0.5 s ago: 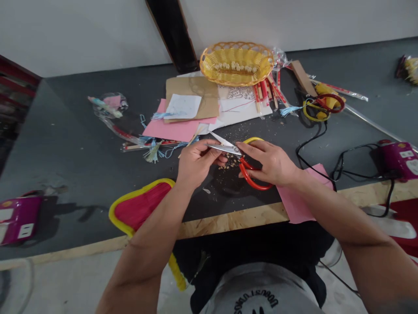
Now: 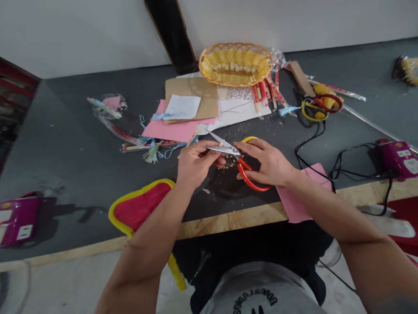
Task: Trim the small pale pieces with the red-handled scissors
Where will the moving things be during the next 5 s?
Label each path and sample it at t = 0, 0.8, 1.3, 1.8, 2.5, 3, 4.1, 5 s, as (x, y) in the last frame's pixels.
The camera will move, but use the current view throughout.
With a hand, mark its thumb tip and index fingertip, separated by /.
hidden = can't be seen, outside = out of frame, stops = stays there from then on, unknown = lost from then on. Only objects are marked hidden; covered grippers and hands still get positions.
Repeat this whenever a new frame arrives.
red and yellow handled scissors: (242, 156) (242, 159) (240, 157) (243, 160) (241, 157) (242, 159) (242, 158) (261, 130)
small pale piece: (221, 150) (222, 152) (222, 151) (223, 153) (222, 151) (223, 152) (223, 152) (207, 135)
left hand: (225, 146)/(222, 147) (228, 150)/(225, 152) (226, 148)/(223, 148) (227, 149)/(225, 151) (227, 151)/(226, 152) (229, 150)/(226, 153) (229, 148)/(226, 154) (208, 134)/(207, 136)
right hand: (238, 176)/(232, 144) (238, 178)/(233, 149) (236, 177)/(233, 146) (237, 179)/(234, 150) (234, 180)/(233, 147) (235, 177)/(234, 149) (235, 177)/(234, 149) (265, 140)/(264, 120)

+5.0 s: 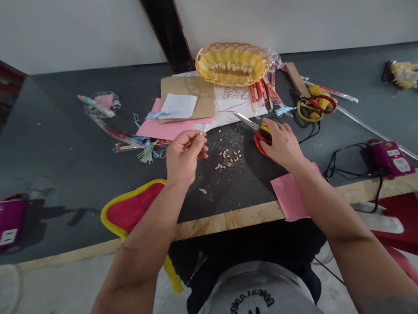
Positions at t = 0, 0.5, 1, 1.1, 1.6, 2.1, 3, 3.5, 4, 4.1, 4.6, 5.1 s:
small pale piece: (204, 134) (207, 137) (207, 137) (209, 139) (207, 136) (204, 132) (207, 134) (205, 135) (203, 140) (204, 140) (221, 150) (227, 152)
small pale piece: hidden hidden (230, 126) (239, 127) (242, 129) (245, 130) (251, 120) (247, 125) (247, 127) (248, 124) (234, 146) (229, 151)
left hand: (205, 133)/(203, 136) (211, 139)/(209, 135) (212, 141)/(208, 137) (212, 142)/(209, 138) (210, 139)/(206, 136) (206, 137)/(206, 134) (209, 139)/(208, 134) (206, 138)/(207, 135) (202, 139)/(205, 139) (204, 140)/(206, 140) (220, 149)/(222, 148) (228, 152)/(229, 152)
right hand: (262, 140)/(261, 120) (236, 134)/(222, 130) (232, 129)/(230, 131) (242, 128)/(240, 130) (246, 134)/(240, 132) (252, 132)/(242, 130) (255, 123)/(247, 123) (252, 128)/(244, 129) (253, 132)/(243, 126) (254, 131)/(243, 123) (239, 145)/(233, 146) (232, 152)/(230, 151)

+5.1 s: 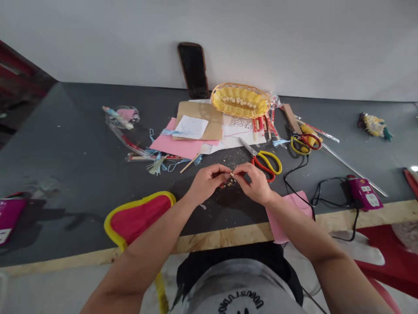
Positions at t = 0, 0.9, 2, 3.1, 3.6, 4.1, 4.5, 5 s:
red and yellow handled scissors: (259, 158) (259, 158) (238, 171) (237, 173) (237, 174) (239, 173) (246, 161) (258, 152)
small pale piece: (231, 174) (224, 164) (217, 165) (217, 166) (216, 166) (217, 166) (217, 163) (220, 163)
left hand: (232, 175)/(231, 174) (224, 167)/(225, 166) (219, 164)/(218, 162) (219, 165)/(216, 163) (218, 165)/(216, 165) (219, 165)/(216, 166) (219, 165)/(217, 163) (222, 166)/(221, 162)
right hand: (235, 175)/(234, 175) (246, 165)/(242, 161) (236, 185)/(232, 163) (233, 189)/(230, 164) (234, 190)/(230, 165) (237, 185)/(232, 166) (243, 173)/(243, 151) (255, 159)/(249, 153)

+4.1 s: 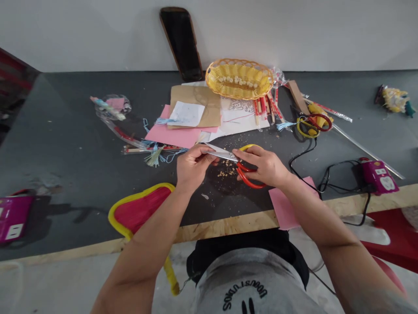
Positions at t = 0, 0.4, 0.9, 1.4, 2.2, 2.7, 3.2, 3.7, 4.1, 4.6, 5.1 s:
red and yellow handled scissors: (240, 160) (246, 147) (260, 136) (263, 139) stops
small pale piece: (216, 154) (215, 151) (218, 151) (217, 150) (219, 151) (228, 159) (230, 161) (230, 161) (229, 161) (229, 161) (223, 153)
left hand: (218, 153)/(214, 154) (218, 153)/(215, 151) (221, 153)/(220, 149) (220, 152)/(219, 148) (223, 153)/(221, 149) (234, 160)/(230, 158) (233, 163)/(230, 161) (234, 166)/(229, 163) (233, 165)/(229, 162) (232, 165)/(229, 163) (226, 156)/(222, 155)
right hand: (238, 174)/(231, 153) (244, 160)/(243, 137) (256, 144)/(250, 138) (235, 156)/(229, 157) (239, 156)/(236, 161) (234, 157)/(233, 156) (234, 159)/(234, 161) (233, 160)/(233, 162) (234, 159)/(233, 162) (233, 160)/(232, 162) (242, 155)/(235, 158)

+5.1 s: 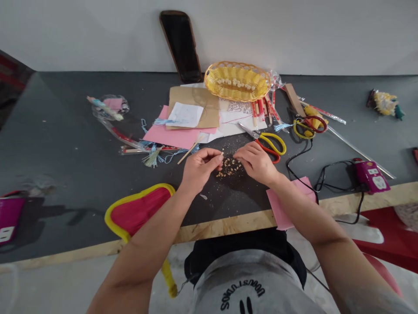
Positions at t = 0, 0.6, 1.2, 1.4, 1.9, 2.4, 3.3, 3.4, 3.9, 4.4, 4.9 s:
red and yellow handled scissors: (262, 140) (260, 140) (238, 157) (238, 159) (237, 160) stops
left hand: (225, 156)/(221, 155) (221, 152)/(218, 151) (217, 150)/(212, 148) (219, 151)/(214, 149) (219, 152)/(216, 151) (219, 153)/(216, 153) stops
right hand: (241, 155)/(234, 159) (261, 147)/(262, 136) (231, 183)/(231, 144) (231, 183)/(231, 145) (231, 183)/(228, 149) (231, 180)/(229, 150) (229, 182)/(228, 151) (229, 182)/(228, 152) (227, 177)/(228, 151) stops

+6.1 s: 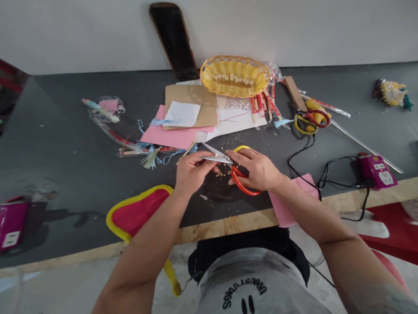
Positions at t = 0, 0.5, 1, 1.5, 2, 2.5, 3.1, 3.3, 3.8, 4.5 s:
red and yellow handled scissors: (234, 163) (235, 162) (235, 163) (234, 163) (235, 163) (235, 163) (236, 165) (236, 165) (240, 157) (238, 154)
right hand: (227, 183)/(225, 152) (227, 176)/(227, 151) (227, 181)/(226, 152) (227, 183)/(225, 153) (227, 176)/(228, 153) (227, 180)/(227, 151) (228, 180)/(227, 155) (229, 182)/(227, 156) (231, 173)/(231, 146) (237, 163)/(232, 145)

